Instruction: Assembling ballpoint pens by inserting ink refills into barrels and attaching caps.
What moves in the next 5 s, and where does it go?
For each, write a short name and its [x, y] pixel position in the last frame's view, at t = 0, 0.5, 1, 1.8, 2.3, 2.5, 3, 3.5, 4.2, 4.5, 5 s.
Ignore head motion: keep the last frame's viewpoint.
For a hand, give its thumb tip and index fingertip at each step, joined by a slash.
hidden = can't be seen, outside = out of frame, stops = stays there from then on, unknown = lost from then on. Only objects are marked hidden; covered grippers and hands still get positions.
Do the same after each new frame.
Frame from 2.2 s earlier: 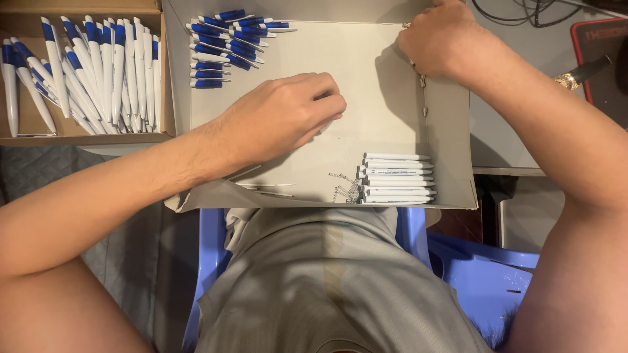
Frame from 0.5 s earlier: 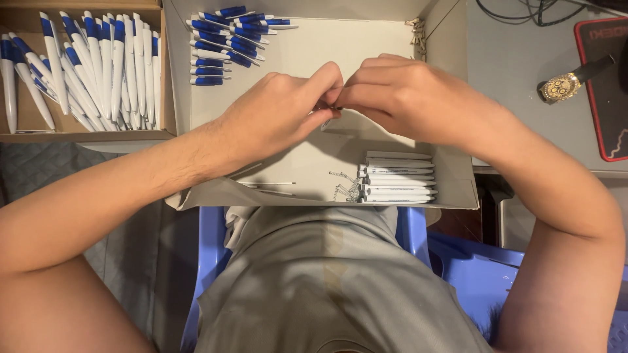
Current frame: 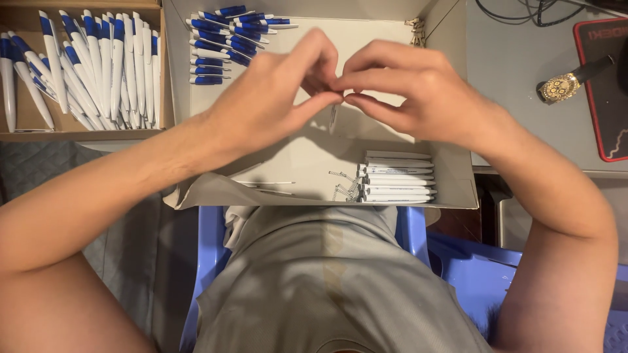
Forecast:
white pen barrel: [334, 113] [341, 111] [353, 99] [365, 106] [362, 99] [360, 96] [356, 88] [359, 96] [359, 96] [359, 100] [361, 112]
blue pen cap with white clip: [208, 80] [208, 80] hidden hidden [247, 88] [276, 74] [308, 84] [320, 92] [317, 94] [321, 98] [327, 111]
small beige click plunger: [339, 92] [341, 77] [343, 78] [347, 78] [347, 81] [347, 82] [347, 85] [343, 95] [341, 95] hidden hidden
left hand: [337, 103]/[327, 76] [346, 88]/[326, 59] [261, 32]/[241, 32] [192, 70]/[203, 83] [236, 86]/[240, 78] [266, 82]/[266, 65] [305, 86]/[305, 73] [316, 95]/[316, 82] [310, 97]/[314, 84] [315, 104]/[319, 87] [320, 119]/[328, 107]
right hand: [347, 98]/[333, 85] [340, 107]/[328, 74] [346, 90]/[338, 70] [349, 92]/[334, 73] [356, 74]/[341, 77] [354, 76]/[338, 82] [346, 87]/[340, 63] [344, 103]/[337, 67] [345, 102]/[336, 63] [344, 107]/[333, 62] [343, 123]/[343, 74]

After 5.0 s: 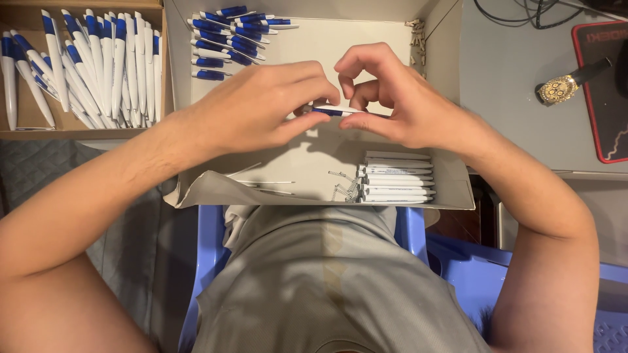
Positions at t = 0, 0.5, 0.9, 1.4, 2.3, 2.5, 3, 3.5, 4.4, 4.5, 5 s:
white pen barrel: [361, 113] [360, 120] [344, 109] [354, 113] [356, 119] [355, 118] [353, 122] [349, 124] [350, 124] [351, 124] [350, 129]
blue pen cap with white clip: [328, 111] [327, 116] [280, 102] [299, 112] hidden hidden hidden [296, 128] stops
left hand: [320, 119]/[328, 108] [333, 122]/[341, 117] [292, 110]/[296, 97] [306, 116]/[311, 112] [313, 121]/[319, 121] [311, 119]/[318, 120] [313, 121]/[315, 126] [321, 136]/[318, 127] [319, 135]/[323, 122] [322, 140]/[322, 121] [319, 140]/[319, 121]
right hand: [343, 124]/[344, 75] [344, 132]/[344, 80] [387, 119]/[380, 108] [381, 115]/[371, 108] [377, 122]/[365, 101] [374, 120]/[370, 115] [376, 124]/[368, 123] [383, 116]/[374, 139] [379, 128]/[371, 122] [381, 127]/[372, 124] [382, 125]/[371, 138]

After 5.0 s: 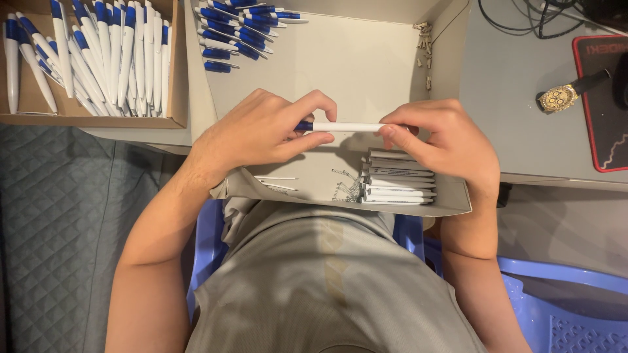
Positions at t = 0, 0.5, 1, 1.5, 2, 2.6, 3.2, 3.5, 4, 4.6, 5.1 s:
left hand: [328, 138]/[328, 118] [326, 125]/[324, 123] [329, 135]/[327, 124] [328, 138]/[327, 120] [326, 130]/[323, 126] stops
right hand: [390, 125]/[378, 138] [387, 133]/[376, 122] [389, 131]/[382, 124] [389, 129]/[379, 134] [389, 129]/[378, 135] [384, 135]/[377, 131] [388, 132]/[377, 139] [386, 127]/[379, 146] [382, 139]/[376, 138] [382, 133]/[375, 147] [386, 127]/[386, 156]

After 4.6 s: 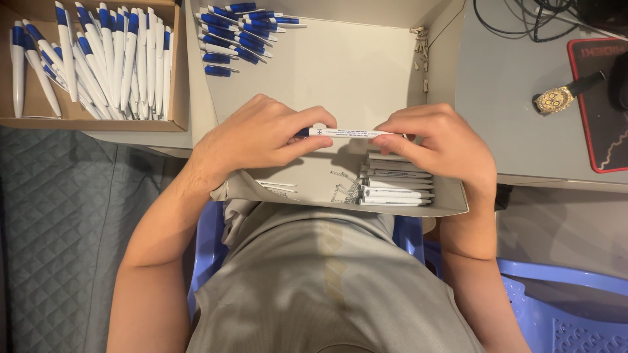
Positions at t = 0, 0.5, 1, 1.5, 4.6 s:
left hand: [326, 140]/[323, 134] [326, 140]/[322, 130] [322, 131]/[321, 137] [326, 142]/[319, 131] [245, 57]/[221, 58]
right hand: [378, 135]/[372, 148] [382, 128]/[383, 157] [375, 141]/[371, 148] [381, 131]/[382, 160] [374, 151]/[368, 144]

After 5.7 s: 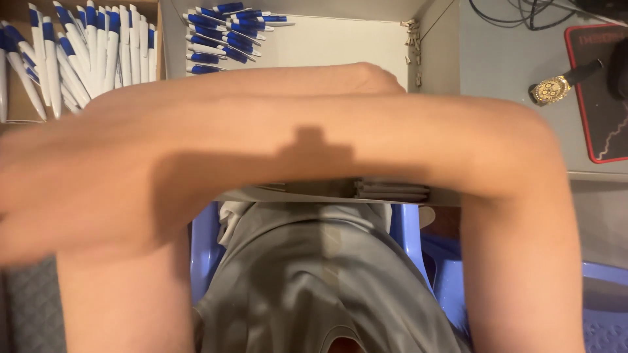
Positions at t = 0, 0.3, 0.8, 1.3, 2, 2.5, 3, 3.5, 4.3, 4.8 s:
thin white ink refill: [242, 166] [242, 166] [242, 166] [248, 167] [255, 168] [279, 124] [315, 111] [321, 110] [319, 108] [314, 117]
left hand: [302, 112]/[288, 113] [291, 115]/[278, 113] [247, 155]/[241, 138] [239, 165]/[240, 159] [241, 162]/[242, 158] [266, 127]/[259, 125] [306, 110]/[305, 108] [310, 108]/[309, 105] [309, 106]/[308, 103] [324, 123]/[325, 112]
right hand: [254, 149]/[248, 138] [257, 167]/[262, 151] [364, 138]/[383, 131] [356, 160]/[361, 150] [327, 173]/[325, 164] [351, 128]/[349, 124] [356, 110]/[353, 105] [355, 113]/[353, 108] [357, 110]/[356, 105] [346, 122]/[348, 114]

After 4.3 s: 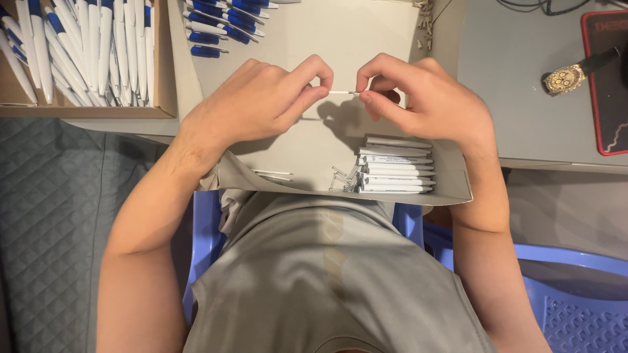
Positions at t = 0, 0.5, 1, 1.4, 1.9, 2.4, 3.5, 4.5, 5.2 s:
thin white ink refill: [329, 92] [322, 102] [321, 98] [321, 103] [318, 104] [317, 105] [325, 111] hidden hidden
small metal spring: [355, 93] [346, 103] [345, 100] [348, 107] [344, 105] [343, 106] hidden hidden hidden
white pen barrel: [397, 140] [397, 140] [397, 140] hidden hidden hidden [356, 117] [359, 121] [380, 113]
thin white ink refill: hidden hidden [308, 107] hidden hidden hidden [313, 112] [332, 110] [300, 169]
left hand: [318, 90]/[316, 88] [332, 109]/[334, 97] [326, 99]/[328, 101] [332, 104]/[325, 106] [327, 107]/[327, 104] [325, 108]/[319, 110] [325, 116]/[323, 116] [320, 81]/[332, 92] [291, 179]/[287, 163]
right hand: [367, 95]/[366, 90] [355, 108]/[358, 100] [355, 125]/[365, 121] [375, 139]/[371, 145] [381, 136]/[381, 139] [378, 137]/[385, 133] [360, 122]/[357, 115] [354, 117]/[348, 109] [362, 99]/[349, 91]

